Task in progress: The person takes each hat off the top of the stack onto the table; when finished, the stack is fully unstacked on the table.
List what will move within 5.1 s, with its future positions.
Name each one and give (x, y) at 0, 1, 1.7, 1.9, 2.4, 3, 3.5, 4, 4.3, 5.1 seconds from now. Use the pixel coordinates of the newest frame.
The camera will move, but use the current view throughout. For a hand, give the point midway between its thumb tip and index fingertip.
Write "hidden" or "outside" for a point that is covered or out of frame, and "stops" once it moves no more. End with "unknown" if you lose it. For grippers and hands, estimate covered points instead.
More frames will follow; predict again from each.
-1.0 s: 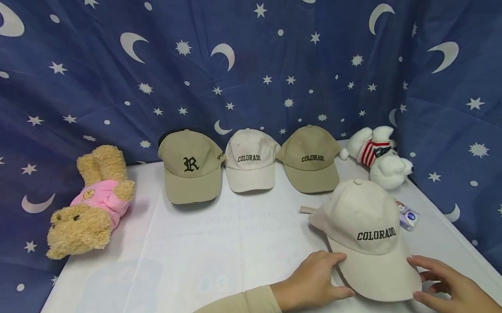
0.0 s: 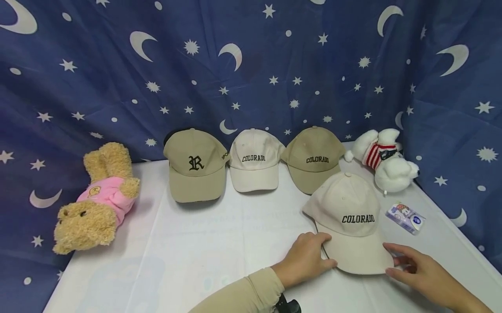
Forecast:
left hand: (332, 250) (332, 250) (331, 251) (331, 251) (320, 240) (267, 211) (215, 189) (184, 182) stops
right hand: (383, 257) (382, 252) (378, 246) (378, 244) (371, 235) (317, 211) (261, 196) (229, 190) (218, 190) (213, 193)

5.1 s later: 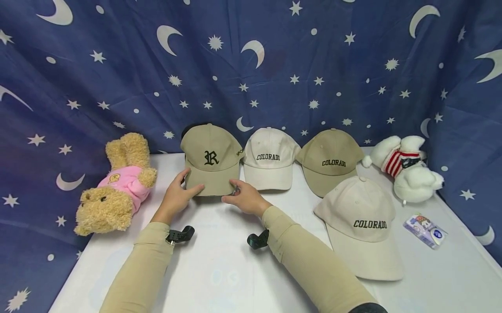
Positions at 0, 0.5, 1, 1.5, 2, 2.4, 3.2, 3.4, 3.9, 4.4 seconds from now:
khaki cap with black gothic R: (211, 160) (211, 160) (207, 157) (217, 157) (233, 160) (248, 168) (270, 194) (273, 197) (277, 212) (279, 226)
left hand: (195, 176) (193, 175) (191, 175) (202, 178) (217, 180) (230, 188) (244, 197) (247, 200) (250, 209) (253, 221)
right hand: (226, 189) (226, 189) (228, 186) (242, 180) (257, 181) (271, 187) (295, 200) (298, 203) (304, 210) (304, 222)

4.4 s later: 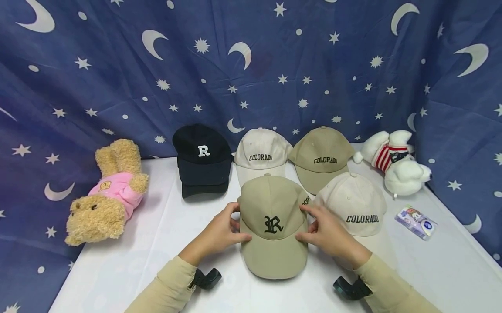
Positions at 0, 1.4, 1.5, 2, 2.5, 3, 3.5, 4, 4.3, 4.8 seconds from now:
khaki cap with black gothic R: (273, 225) (271, 243) (271, 238) (271, 229) stops
left hand: (247, 221) (245, 234) (245, 232) (246, 224) (249, 220) (248, 219) (242, 218) (224, 207) (213, 199) (196, 188)
right hand: (297, 221) (295, 235) (294, 232) (296, 226) (299, 226) (299, 226) (298, 224) (289, 206) (270, 194) (230, 178)

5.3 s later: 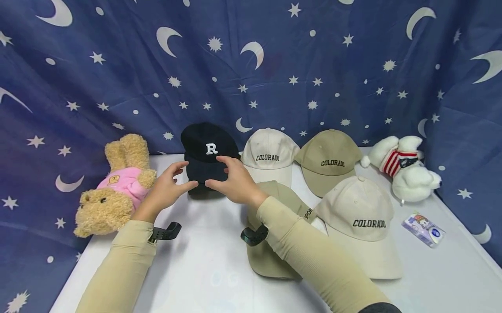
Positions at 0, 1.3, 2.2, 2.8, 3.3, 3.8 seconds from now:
navy cap with white R: (210, 153) (210, 153) (209, 150) (203, 143) (202, 146) (209, 155)
right hand: (212, 169) (224, 173) (223, 174) (223, 167) (226, 160) (235, 164)

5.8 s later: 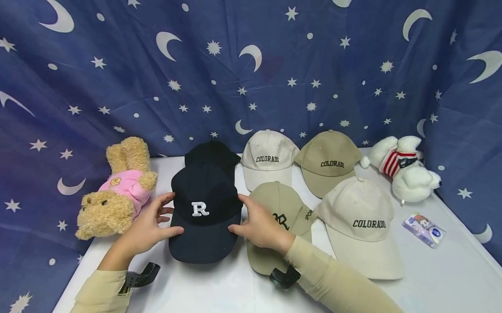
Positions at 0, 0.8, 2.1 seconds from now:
navy cap with white R: (203, 211) (203, 233) (205, 234)
left hand: (179, 210) (180, 228) (180, 231)
right hand: (232, 210) (232, 230) (229, 228)

